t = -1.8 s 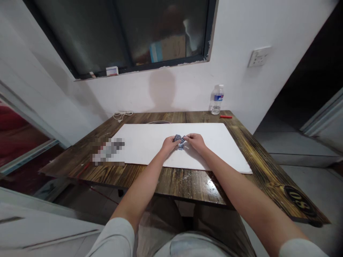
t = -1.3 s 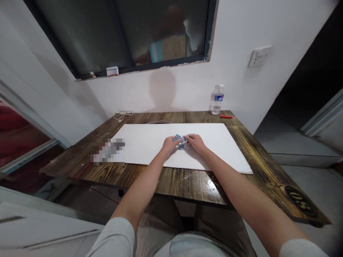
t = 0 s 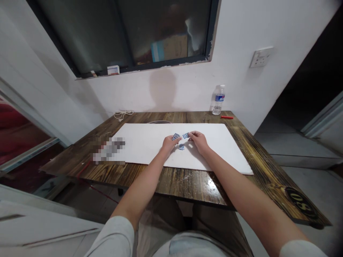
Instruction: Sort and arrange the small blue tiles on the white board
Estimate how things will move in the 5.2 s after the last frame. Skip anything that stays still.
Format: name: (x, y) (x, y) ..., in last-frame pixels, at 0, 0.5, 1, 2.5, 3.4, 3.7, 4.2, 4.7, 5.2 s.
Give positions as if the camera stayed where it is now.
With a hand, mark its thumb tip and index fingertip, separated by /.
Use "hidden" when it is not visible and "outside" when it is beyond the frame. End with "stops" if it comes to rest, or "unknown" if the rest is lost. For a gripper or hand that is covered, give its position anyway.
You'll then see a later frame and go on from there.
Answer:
small blue tile: (185, 136) (183, 139) (183, 145) hidden hidden hidden hidden hidden hidden
left hand: (182, 137)/(178, 142) (176, 134)/(173, 139) (176, 134)/(173, 139) (179, 135)/(176, 139) (180, 135)/(178, 139) (183, 139)/(180, 141) (184, 141)/(181, 143) (183, 138)/(181, 141) (182, 138)/(180, 141)
right hand: (188, 133)/(188, 135) (184, 138)/(186, 138) (180, 145)/(183, 146) (182, 139)/(185, 143) (182, 139)/(184, 139) (182, 139)/(183, 140) (184, 141)/(183, 142) (187, 140)/(186, 140) (185, 137)/(185, 138)

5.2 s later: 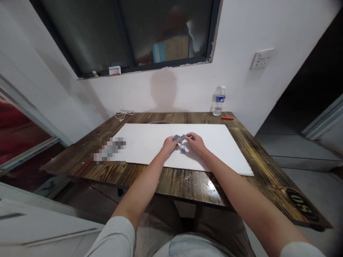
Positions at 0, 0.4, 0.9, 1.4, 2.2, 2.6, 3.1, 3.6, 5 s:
bunch of small blue tiles: (176, 138) (177, 138) (170, 136) (169, 135) (170, 135) (169, 135) (170, 135) (172, 136) (180, 139)
small pile of blue tiles: (183, 149) (183, 149) (183, 149) (183, 149) (183, 147) (181, 146) (195, 142) (210, 137) (209, 138)
left hand: (183, 138)/(181, 141) (184, 139)/(181, 142) (176, 134)/(175, 138) (174, 133)/(173, 138) (174, 133)/(173, 138) (174, 133)/(173, 138) (174, 133)/(173, 138) (177, 134)/(175, 138) (185, 139)/(185, 142)
right hand: (185, 138)/(186, 139) (184, 138)/(185, 141) (183, 138)/(187, 142) (182, 147)/(183, 145) (180, 153)/(178, 147) (181, 148)/(176, 148) (190, 141)/(187, 143) (193, 136)/(191, 135) (184, 138)/(186, 141)

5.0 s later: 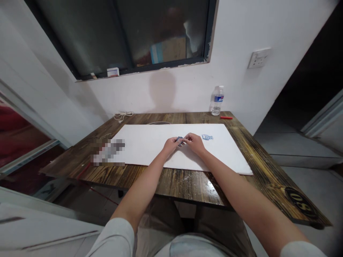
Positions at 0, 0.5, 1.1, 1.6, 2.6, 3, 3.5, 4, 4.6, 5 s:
bunch of small blue tiles: (179, 139) (178, 139) (172, 137) (174, 139) (179, 139) (179, 139) (176, 137) (176, 138) (174, 136) (169, 135)
left hand: (184, 139)/(184, 142) (183, 140)/(182, 141) (177, 137)/(176, 138) (180, 139)/(179, 141) (184, 140)/(184, 142) (184, 140)/(182, 143) (182, 138)/(180, 139) (182, 140)/(180, 141) (179, 137)/(178, 138) (175, 135)/(174, 136)

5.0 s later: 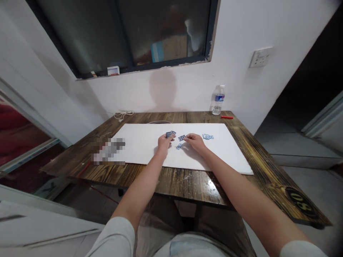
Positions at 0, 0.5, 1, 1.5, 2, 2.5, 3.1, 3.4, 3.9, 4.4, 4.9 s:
bunch of small blue tiles: (170, 134) (174, 136) (175, 136) (174, 137) (175, 138) (174, 137) (169, 135) (169, 135) (172, 135) (177, 139) (178, 140)
left hand: (175, 134)/(174, 135) (180, 136)/(178, 137) (179, 135)/(177, 139) (181, 136)/(177, 141) (183, 140)/(177, 143) (181, 137)/(177, 141) (172, 132)/(172, 135) (170, 132)/(171, 134) (175, 133)/(176, 137) (184, 140)/(179, 142) (184, 143)/(181, 144)
right hand: (184, 138)/(186, 140) (184, 139)/(185, 141) (184, 138)/(185, 141) (185, 137)/(185, 141) (182, 139)/(184, 140) (182, 138)/(186, 141) (182, 140)/(188, 141) (182, 140)/(185, 140) (180, 148)/(179, 145) (181, 140)/(183, 141) (183, 140)/(183, 142)

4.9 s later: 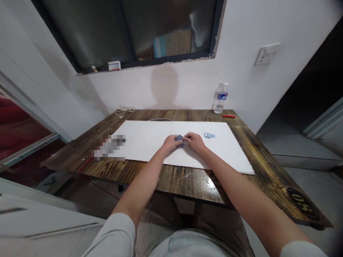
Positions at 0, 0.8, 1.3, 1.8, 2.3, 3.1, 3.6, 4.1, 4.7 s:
bunch of small blue tiles: (178, 138) (178, 135) (176, 134) (172, 132) (173, 132) (174, 133) (171, 132) (174, 134) (180, 136)
small blue tile: hidden hidden (183, 135) (184, 136) (184, 143) hidden hidden hidden hidden
small blue tile: hidden hidden hidden (178, 130) (179, 131) (182, 136) (182, 143) hidden hidden
left hand: (185, 141)/(182, 142) (184, 137)/(181, 139) (182, 135)/(180, 137) (176, 131)/(175, 134) (177, 131)/(176, 134) (179, 133)/(178, 135) (176, 131)/(175, 134) (181, 135)/(178, 136) (184, 140)/(181, 140)
right hand: (183, 138)/(184, 140) (182, 138)/(186, 140) (184, 137)/(186, 138) (186, 135)/(187, 137) (180, 145)/(184, 143) (184, 136)/(186, 139) (181, 142)/(186, 144) (183, 138)/(187, 139) (184, 137)/(186, 139)

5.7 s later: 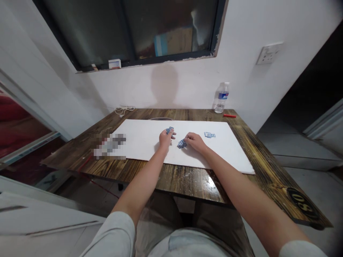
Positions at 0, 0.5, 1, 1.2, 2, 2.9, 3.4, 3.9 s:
bunch of small blue tiles: (169, 131) (170, 130) (170, 131) (170, 131) (180, 136) (181, 135) (178, 134) (176, 133)
small pile of blue tiles: (182, 145) (183, 144) (187, 140) (192, 138) hidden hidden hidden hidden
left hand: (174, 129)/(174, 133) (173, 129)/(174, 133) (174, 129)/(174, 133) (174, 130)/(174, 133) (183, 139)/(182, 141) (186, 137)/(185, 138) (183, 134)/(182, 136) (181, 133)/(180, 135)
right hand: (185, 139)/(186, 142) (179, 148)/(177, 146) (188, 140)/(184, 140) (193, 137)/(189, 138) (184, 136)/(184, 136) (186, 135)/(188, 137) stops

